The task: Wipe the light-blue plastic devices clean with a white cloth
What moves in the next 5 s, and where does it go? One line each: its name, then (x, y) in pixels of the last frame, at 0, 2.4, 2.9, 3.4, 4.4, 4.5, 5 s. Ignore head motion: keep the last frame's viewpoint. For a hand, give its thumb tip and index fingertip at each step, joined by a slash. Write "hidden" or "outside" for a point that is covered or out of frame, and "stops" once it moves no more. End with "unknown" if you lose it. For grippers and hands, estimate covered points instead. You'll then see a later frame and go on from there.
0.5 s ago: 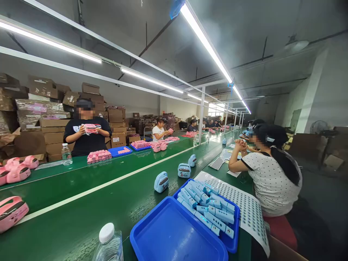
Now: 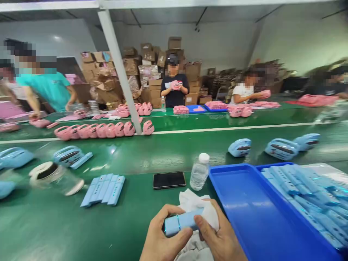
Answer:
white wiping cloth: (202, 210) hidden hidden (194, 201) (189, 228) (185, 228) (185, 212)
light-blue toy microphone: (183, 222) (119, 192) stops
light-blue Mickey speaker with handle: (240, 148) hidden hidden (174, 206) (177, 217) (175, 213) (157, 224)

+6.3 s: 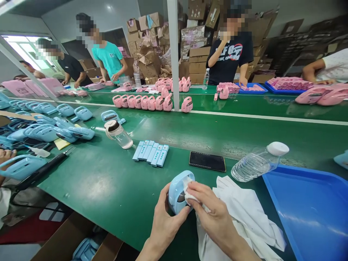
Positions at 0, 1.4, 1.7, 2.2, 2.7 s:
white wiping cloth: (191, 193) (219, 210) (219, 210) (222, 197) (211, 183)
light-blue Mickey speaker with handle: (182, 193) (192, 202) (191, 203) (188, 198) (191, 197)
left hand: (187, 202)/(175, 183) (198, 227)/(177, 190) (198, 223)/(178, 191) (193, 216)/(175, 189) (183, 201)/(181, 183)
right hand: (193, 191)/(189, 186) (207, 210)/(206, 182) (206, 209)/(205, 183) (217, 198)/(217, 183) (219, 183)/(207, 173)

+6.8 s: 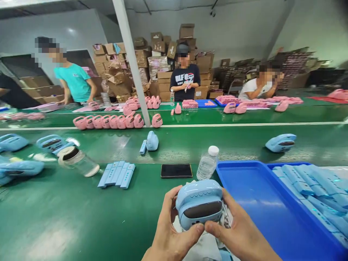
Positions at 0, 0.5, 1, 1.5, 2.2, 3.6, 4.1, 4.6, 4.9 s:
white wiping cloth: (226, 216) (205, 215) (174, 187) (185, 190) (192, 193) hidden (154, 237) (151, 212) (176, 202)
light-blue Mickey speaker with handle: (200, 204) (180, 211) (162, 201) (162, 192) (165, 196) hidden (154, 216) (154, 214) (151, 203)
left hand: (199, 224)/(181, 189) (181, 232)/(168, 200) (158, 199)/(159, 189) (149, 189)/(159, 186) (174, 212)/(158, 185) unknown
right hand: (206, 217)/(207, 184) (183, 226)/(184, 191) (175, 203)/(167, 189) (185, 199)/(186, 186) (189, 185)/(190, 180) unknown

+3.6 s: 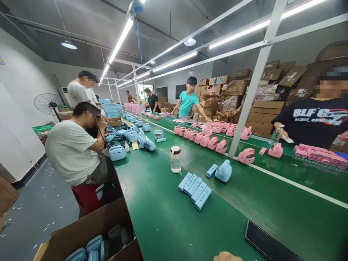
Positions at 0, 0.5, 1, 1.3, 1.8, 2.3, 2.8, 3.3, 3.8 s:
light-blue Mickey speaker with handle: hidden outside outside outside outside outside (241, 249) outside outside

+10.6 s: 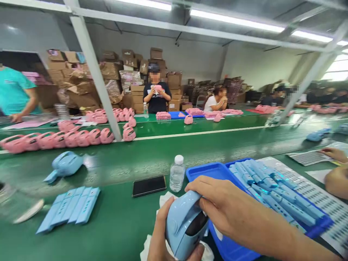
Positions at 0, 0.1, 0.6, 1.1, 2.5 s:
white wiping cloth: (216, 226) (197, 208) (167, 195) (160, 213) (119, 235)
light-blue Mickey speaker with handle: (186, 225) (173, 224) (143, 217) (140, 219) (131, 213)
left hand: (193, 237)/(168, 201) (181, 236)/(162, 203) (149, 226)/(132, 209) (150, 228)/(125, 210) (113, 215)/(131, 208)
right hand: (201, 199)/(191, 205) (183, 193)/(177, 183) (166, 198)/(170, 182) (160, 215)/(150, 200) (136, 245)/(118, 239)

